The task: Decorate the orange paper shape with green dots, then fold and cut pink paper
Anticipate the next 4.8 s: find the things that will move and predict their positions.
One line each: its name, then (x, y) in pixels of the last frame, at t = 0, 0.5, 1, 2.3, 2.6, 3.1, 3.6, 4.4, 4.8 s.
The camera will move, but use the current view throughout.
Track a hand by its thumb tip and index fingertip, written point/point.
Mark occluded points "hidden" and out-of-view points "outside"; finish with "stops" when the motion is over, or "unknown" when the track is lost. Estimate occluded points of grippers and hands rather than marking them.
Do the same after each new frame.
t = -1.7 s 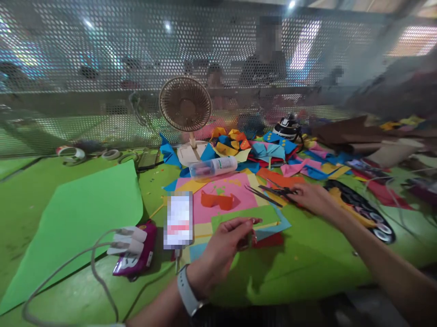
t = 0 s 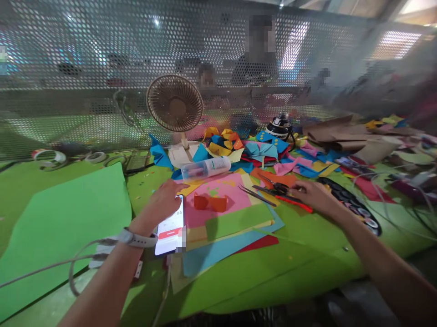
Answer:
orange folded paper shape: (210, 203) (209, 200) (212, 189) (197, 191) (198, 191) (199, 193) (209, 199) (222, 205) (223, 206)
metal tweezers: (256, 195) (256, 195) (255, 188) (225, 204) (222, 212) (221, 211) (221, 203) (228, 198) (228, 200)
left hand: (177, 197)/(189, 186) (190, 200)/(195, 198) (198, 204)/(201, 202) (193, 202)/(195, 201) (195, 203)/(197, 203) (197, 204)/(198, 204) (205, 209)/(206, 210) (216, 214)/(216, 216) (214, 210)/(215, 216)
right hand: (290, 190)/(290, 193) (270, 194)/(270, 195) (263, 193)/(263, 191) (229, 208)/(229, 209) (228, 218)/(226, 217) (228, 216)/(226, 216) (238, 210)/(234, 208) stops

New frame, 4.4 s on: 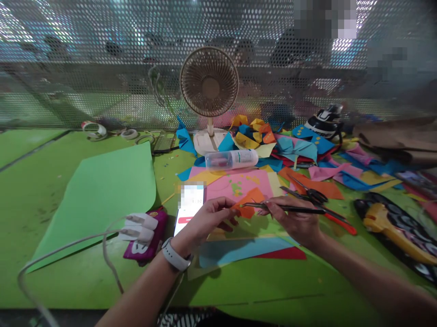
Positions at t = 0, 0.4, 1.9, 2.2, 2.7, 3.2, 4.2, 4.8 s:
orange folded paper shape: (250, 203) (251, 204) (252, 208) (251, 209) (251, 212) (251, 213) (258, 221) (250, 228)
metal tweezers: (283, 208) (284, 211) (278, 197) (279, 197) (278, 198) (278, 198) (277, 211) (261, 214)
left hand: (240, 211)/(239, 212) (239, 206)/(238, 212) (240, 206)/(237, 213) (237, 206)/(237, 212) (238, 207)/(237, 215) (241, 213)/(239, 216) (245, 221)/(242, 225) (245, 223)/(242, 228)
right hand: (268, 208)/(263, 206) (269, 211)/(264, 210) (271, 193)/(265, 196) (272, 193)/(267, 198) (270, 194)/(267, 198) (270, 195)/(267, 200) (265, 203)/(257, 195) (253, 221)/(245, 214)

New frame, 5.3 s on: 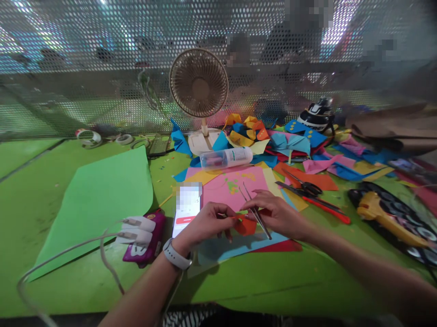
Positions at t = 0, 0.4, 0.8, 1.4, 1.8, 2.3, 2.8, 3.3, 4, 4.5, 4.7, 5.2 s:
orange folded paper shape: (246, 224) (245, 225) (246, 222) (248, 207) (246, 204) (246, 204) (248, 205) (238, 200) (221, 178) (227, 178) (232, 182) (236, 191)
metal tweezers: (255, 211) (255, 212) (257, 210) (257, 200) (274, 184) (261, 186) (263, 186) (270, 176) (249, 192) (254, 190) stops
yellow hot glue gun: (384, 218) (384, 218) (384, 218) (384, 218) (384, 218) (384, 218) (384, 218) (384, 218) (384, 218) (381, 211) (379, 211) (399, 196)
left hand: (242, 222)/(238, 225) (242, 222)/(239, 226) (238, 211)/(239, 209) (238, 207)/(236, 206) (234, 203)/(228, 209) (234, 202)/(227, 208) (235, 204)/(229, 209) (228, 198)/(227, 201) (212, 186)/(211, 186) (216, 188)/(211, 188) (218, 191)/(213, 190) (221, 194)/(220, 195)
right hand: (246, 217)/(239, 211) (246, 218)/(239, 212) (247, 214)/(241, 210) (248, 201)/(243, 197) (265, 189)/(260, 180) (263, 188)/(260, 185) (262, 188)/(261, 182) (268, 175)/(266, 173) (258, 183)/(261, 197) (366, 204)/(365, 199) (373, 218)/(376, 213) (385, 206)/(395, 203)

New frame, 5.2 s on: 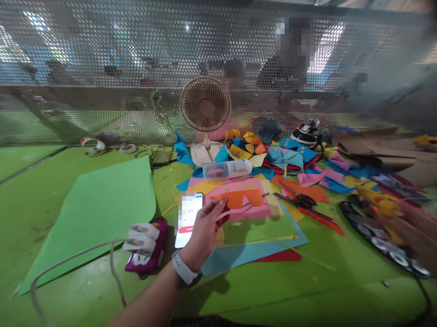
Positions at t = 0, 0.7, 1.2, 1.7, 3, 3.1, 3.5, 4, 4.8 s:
yellow hot glue gun: (382, 205) (276, 208) (275, 210) (275, 211) (276, 211) (276, 211) (286, 207) (352, 215) (372, 229)
left hand: (226, 202)/(225, 203) (230, 204)/(228, 209) (233, 205)/(232, 211) (234, 205)/(232, 211) (232, 205)/(231, 210) (232, 205)/(231, 209) (230, 204)/(230, 207) (231, 203)/(227, 204) (222, 197)/(217, 198)
right hand: (373, 216)/(381, 213) (263, 214)/(261, 200) (263, 215)/(257, 199) (262, 216)/(254, 202) (261, 217)/(259, 200) (261, 217)/(259, 200) (270, 213)/(264, 195) (338, 216)/(354, 198) (292, 196)/(299, 207)

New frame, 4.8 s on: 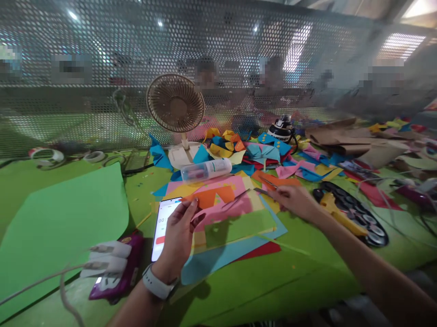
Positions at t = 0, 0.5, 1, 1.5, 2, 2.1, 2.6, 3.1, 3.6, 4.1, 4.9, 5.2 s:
orange folded paper shape: (212, 196) (210, 196) (210, 197) (210, 197) (211, 196) (211, 197) (211, 196) (209, 196) (210, 196) (211, 197) (219, 203) (217, 205)
metal tweezers: (236, 199) (236, 199) (242, 205) (249, 188) (246, 195) (246, 195) (254, 197) (252, 201) (252, 198) (249, 200) (248, 189) (244, 190)
left hand: (197, 202)/(194, 203) (195, 203)/(192, 204) (196, 203)/(193, 203) (196, 203)/(193, 204) (196, 203)/(193, 205) (196, 203)/(193, 204) (194, 202)/(190, 203) (194, 202)/(191, 203) (195, 201)/(192, 203) (196, 201)/(193, 203) (207, 208)/(205, 210) (206, 209)/(205, 210)
right hand: (269, 191)/(277, 201) (238, 191)/(245, 192) (241, 193)/(245, 195) (250, 177)/(252, 165) (244, 197)/(248, 201) (244, 197)/(249, 204) (247, 196)/(246, 197) (245, 203)/(245, 203) (243, 199)/(245, 196) (242, 199)/(244, 195) (243, 186)/(244, 178) (239, 188)/(239, 181)

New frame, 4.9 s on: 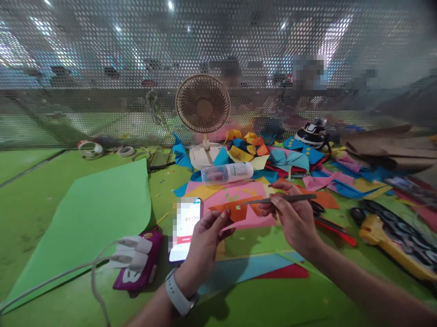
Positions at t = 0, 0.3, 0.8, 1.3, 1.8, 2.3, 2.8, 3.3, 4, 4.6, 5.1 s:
orange folded paper shape: (242, 210) (240, 211) (241, 214) (240, 213) (241, 213) (241, 213) (248, 215) (241, 221) (237, 226) (237, 228) (246, 217)
metal tweezers: (280, 200) (275, 200) (274, 201) (273, 202) (274, 205) (273, 205) (282, 200) (263, 211) (259, 217) (259, 216) (268, 208)
left hand: (230, 214)/(226, 215) (229, 215)/(227, 215) (230, 216)/(227, 217) (231, 216)/(228, 217) (229, 216)/(227, 217) (230, 216)/(228, 217) (230, 216)/(226, 217) (238, 222)/(235, 218) (239, 222)/(239, 221) (238, 221)/(237, 225) (238, 224)/(235, 219)
right hand: (272, 195)/(271, 186) (267, 196)/(265, 188) (267, 196)/(267, 186) (268, 198)/(269, 190) (268, 200)/(269, 189) (267, 201)/(268, 194) (268, 200)/(261, 194) (251, 216)/(244, 209) (249, 222)/(238, 216) (250, 223)/(242, 218) (256, 210)/(249, 203)

